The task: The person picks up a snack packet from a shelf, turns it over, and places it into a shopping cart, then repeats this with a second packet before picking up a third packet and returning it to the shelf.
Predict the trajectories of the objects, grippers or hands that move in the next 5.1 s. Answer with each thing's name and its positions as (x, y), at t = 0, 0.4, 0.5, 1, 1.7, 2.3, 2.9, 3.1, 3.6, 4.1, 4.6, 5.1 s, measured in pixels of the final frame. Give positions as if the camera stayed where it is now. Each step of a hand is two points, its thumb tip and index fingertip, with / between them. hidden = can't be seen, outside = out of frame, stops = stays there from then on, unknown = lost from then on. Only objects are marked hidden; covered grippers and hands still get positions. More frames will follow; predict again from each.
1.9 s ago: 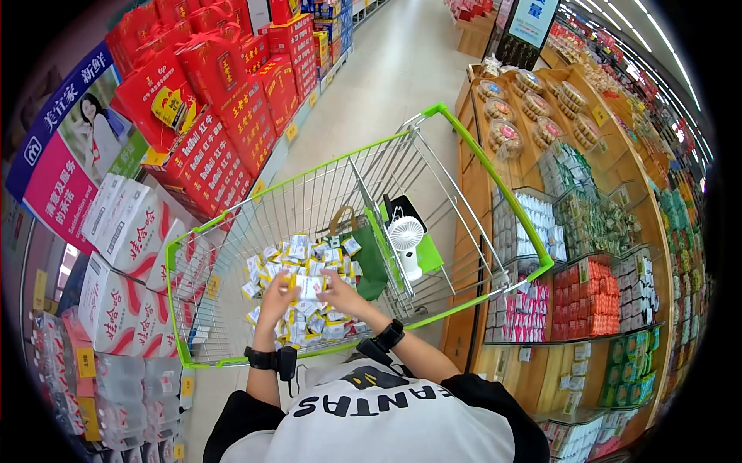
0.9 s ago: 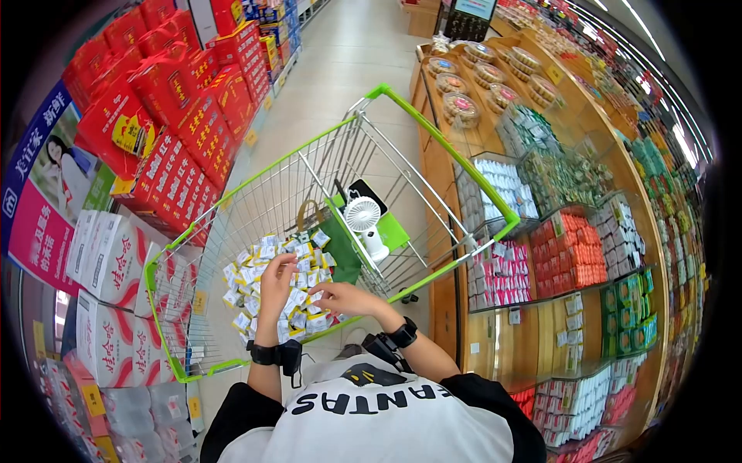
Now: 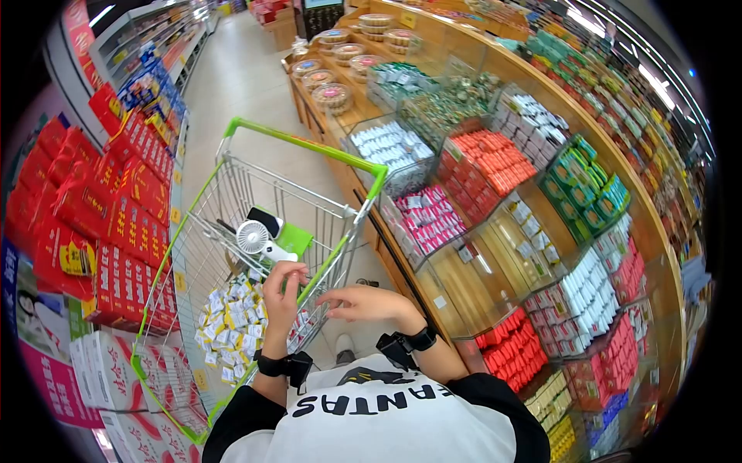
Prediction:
left hand: (295, 272)/(302, 266) (383, 266)/(391, 260) (405, 264)/(412, 260) (484, 271)/(491, 270) (524, 242)/(528, 245) (538, 228)/(542, 232) (577, 207)/(577, 212) (563, 215)/(562, 219) (545, 234)/(547, 239) (536, 245)/(540, 245) (526, 246)/(527, 250) (518, 251)/(520, 256)
right hand: (331, 313)/(321, 303) (406, 305)/(397, 295) (426, 305)/(415, 294) (487, 302)/(479, 291) (522, 268)/(518, 258) (544, 254)/(542, 247) (578, 230)/(574, 229) (563, 235)/(559, 238) (545, 239)/(543, 246) (544, 247)/(542, 254) (547, 239)/(544, 246) (548, 233)/(546, 242)

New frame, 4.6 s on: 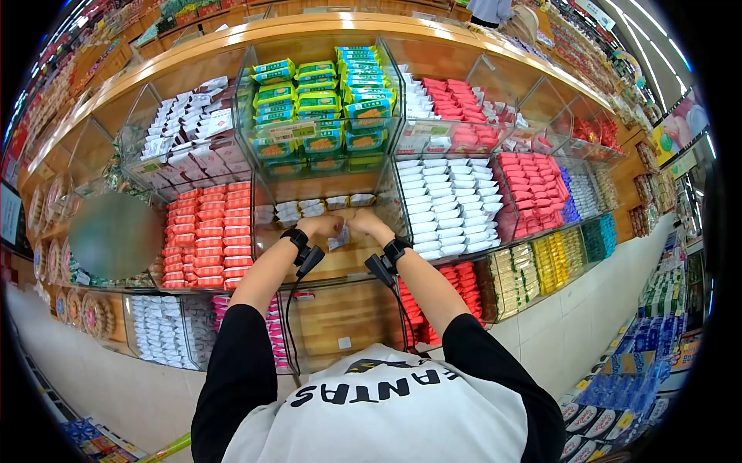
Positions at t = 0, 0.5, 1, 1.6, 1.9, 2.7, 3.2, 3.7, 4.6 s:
pair of white and yellow snack packets: (339, 235) (341, 230) (341, 231) (338, 224) (350, 235) (370, 319) (370, 354) (363, 395) (330, 415)
left hand: (334, 235)/(338, 232) (333, 246)/(340, 240) (341, 247)/(342, 241) (349, 225)/(348, 225) (340, 255)/(354, 232) (357, 341)/(351, 323) (354, 374)/(344, 362) (351, 415)/(343, 404) (312, 443)/(300, 416)
right hand: (344, 219)/(349, 223) (338, 218)/(347, 220) (338, 218)/(349, 223) (342, 234)/(341, 207) (354, 252)/(350, 226) (403, 323)/(416, 298) (411, 358)/(402, 347) (406, 398)/(399, 385) (385, 415)/(377, 409)

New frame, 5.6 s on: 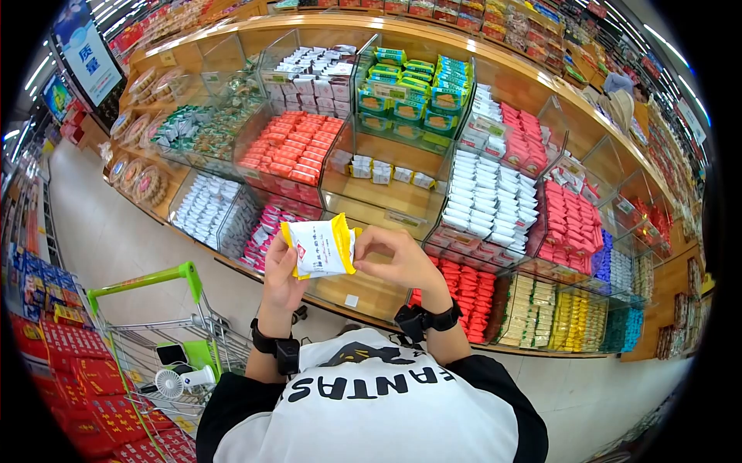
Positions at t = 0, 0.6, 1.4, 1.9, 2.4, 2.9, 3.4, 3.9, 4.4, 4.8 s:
pair of white and yellow snack packets: (319, 248) (316, 242) (321, 249) (317, 248) (315, 249) (314, 255) (316, 275) (316, 319) (309, 359) (289, 385)
left hand: (290, 246)/(299, 222) (284, 238)/(292, 218) (298, 246)/(297, 242) (294, 245)/(295, 245) (290, 245)/(290, 249) (288, 246)/(288, 251) (285, 267)/(284, 269) (283, 317)/(281, 317) (287, 370)/(280, 346) (275, 398)/(270, 374)
right hand: (360, 263)/(361, 254) (357, 262)/(363, 252) (363, 257)/(359, 254) (346, 260)/(353, 253) (345, 259)/(349, 255) (346, 264)/(349, 261) (346, 284)/(356, 281) (347, 318)/(355, 313) (335, 346)/(341, 339) (310, 373)/(316, 362)

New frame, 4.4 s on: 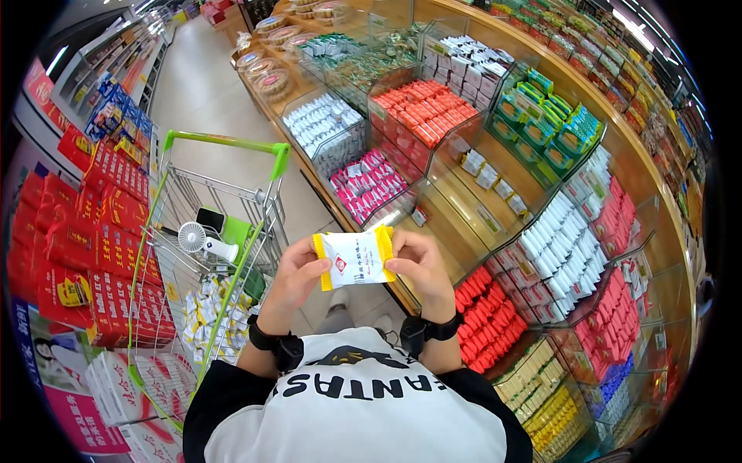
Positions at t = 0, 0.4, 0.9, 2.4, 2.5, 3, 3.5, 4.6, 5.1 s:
pair of white and yellow snack packets: (355, 258) (319, 271) (220, 270) (153, 307) (161, 311) (165, 324) (166, 331) hidden hidden
left hand: (325, 260)/(334, 237) (294, 279)/(306, 257) (212, 279)/(218, 271) (151, 313)/(154, 319) (162, 316)/(164, 323) (162, 327)/(165, 331) (159, 335)/(163, 334) (171, 292)/(174, 289) (249, 241)/(256, 239)
right hand: (386, 261)/(395, 259) (347, 270)/(359, 265) (240, 264)/(249, 261) (161, 301)/(168, 302) (163, 305)/(171, 305) (171, 317)/(177, 316) (172, 315)/(167, 311) (198, 298)/(188, 297) (270, 250)/(258, 244)

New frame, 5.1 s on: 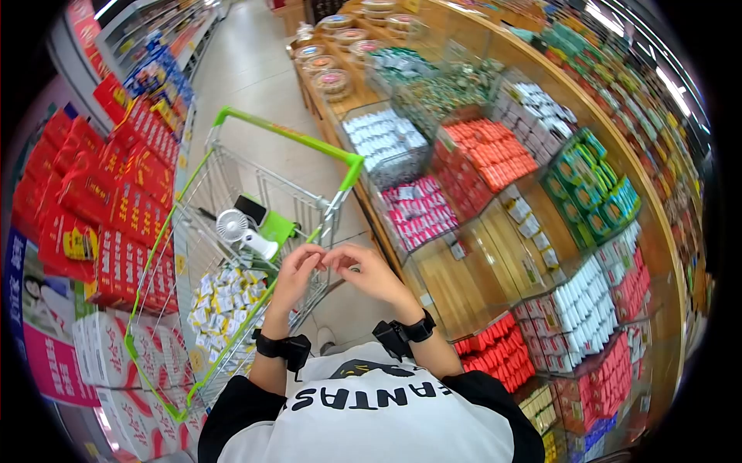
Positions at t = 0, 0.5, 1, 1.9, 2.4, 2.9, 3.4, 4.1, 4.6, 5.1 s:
left hand: (317, 254)/(324, 252) (438, 253)/(445, 244) (497, 229)/(505, 223) (560, 186)/(569, 190) (557, 193)/(560, 198) (543, 221)/(542, 222) (537, 226)/(534, 225) (526, 234)/(526, 232) (518, 235)/(519, 236) (528, 230)/(527, 232)
right hand: (340, 268)/(329, 260) (458, 256)/(454, 243) (515, 237)/(515, 224) (586, 227)/(585, 222) (567, 224)/(566, 223) (553, 233)/(551, 236) (550, 237)/(546, 241) (548, 245)/(543, 248) stops

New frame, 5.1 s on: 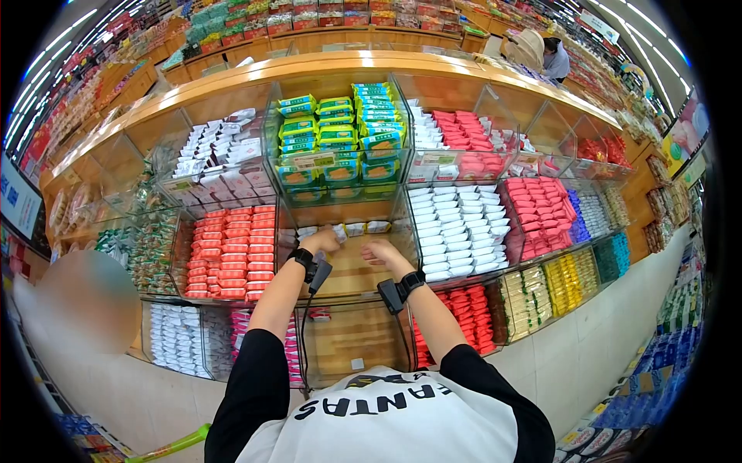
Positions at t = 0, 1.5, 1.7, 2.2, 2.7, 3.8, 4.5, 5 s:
pair of white and yellow snack packets: (337, 234) (333, 348) (348, 359) (403, 380) (395, 420) outside outside outside
left hand: (335, 245)/(336, 242) (343, 339)/(326, 307) (349, 341)/(330, 312) (396, 370)/(381, 346) (386, 405)/(369, 379) outside outside outside
right hand: (364, 240)/(361, 244) (359, 345)/(350, 309) (374, 351)/(367, 316) (408, 354)/(406, 341) (401, 383)/(395, 374) outside outside outside

